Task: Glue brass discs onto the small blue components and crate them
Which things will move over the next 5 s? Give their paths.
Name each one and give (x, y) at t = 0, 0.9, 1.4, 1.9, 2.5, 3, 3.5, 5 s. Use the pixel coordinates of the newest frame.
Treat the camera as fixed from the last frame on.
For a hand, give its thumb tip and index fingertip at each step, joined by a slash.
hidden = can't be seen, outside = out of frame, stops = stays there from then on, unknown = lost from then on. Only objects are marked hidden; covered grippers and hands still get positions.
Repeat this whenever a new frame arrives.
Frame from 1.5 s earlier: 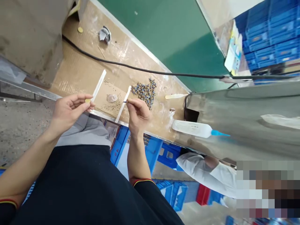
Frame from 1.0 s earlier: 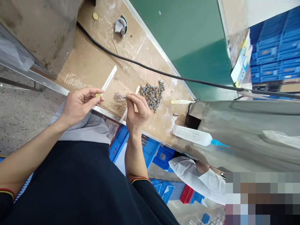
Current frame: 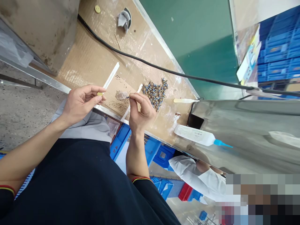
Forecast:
brass disc: (100, 94) (101, 95) (111, 106) (110, 107) (109, 109) (115, 113) (115, 113) (118, 117)
small blue component: (127, 97) (130, 97) (127, 109) (129, 111) (133, 112) (121, 115) (120, 115) (118, 122)
left hand: (104, 97)/(106, 91) (105, 98)/(107, 91) (114, 109)/(116, 100) (113, 109)/(114, 104) (115, 112)/(118, 107) (119, 117)/(124, 108) (118, 118)/(126, 109) (113, 118)/(124, 108)
right hand: (133, 97)/(128, 96) (135, 98)/(130, 97) (132, 111)/(130, 109) (134, 113)/(133, 110) (137, 114)/(137, 111) (126, 117)/(125, 115) (123, 117)/(124, 115) (124, 123)/(131, 119)

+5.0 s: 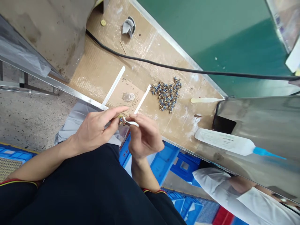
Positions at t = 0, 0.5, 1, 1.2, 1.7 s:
left hand: (117, 118)/(128, 108) (117, 122)/(131, 111) (118, 123)/(124, 104) (121, 117)/(121, 105) (131, 124)/(130, 106)
right hand: (128, 123)/(134, 118) (122, 120)/(126, 115) (121, 122)/(125, 115) (124, 125)/(122, 123) (133, 127)/(134, 128)

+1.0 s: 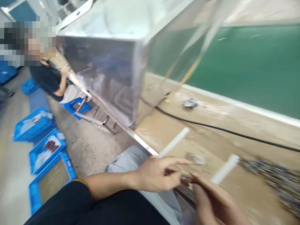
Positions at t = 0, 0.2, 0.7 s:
left hand: (182, 180)/(190, 163) (186, 174)/(185, 162) (202, 189)/(199, 168)
right hand: (186, 180)/(192, 174) (190, 184)/(188, 179) (206, 194)/(205, 192)

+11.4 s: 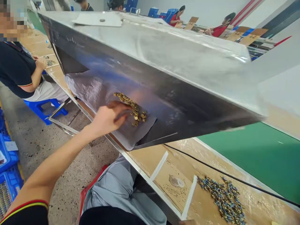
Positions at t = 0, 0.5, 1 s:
pile of brass discs: (132, 108) (129, 105) (126, 102)

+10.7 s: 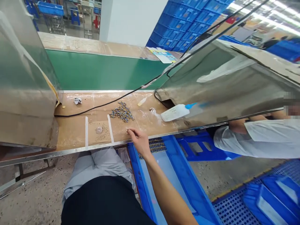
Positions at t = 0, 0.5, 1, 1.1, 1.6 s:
brass disc: hidden hidden hidden (88, 153) (94, 142)
small blue component: hidden hidden hidden (128, 123) (121, 129)
right hand: (129, 130)/(126, 131) (126, 122)/(125, 123) (129, 123)/(127, 123) (129, 124)/(127, 123) (122, 129)/(121, 129)

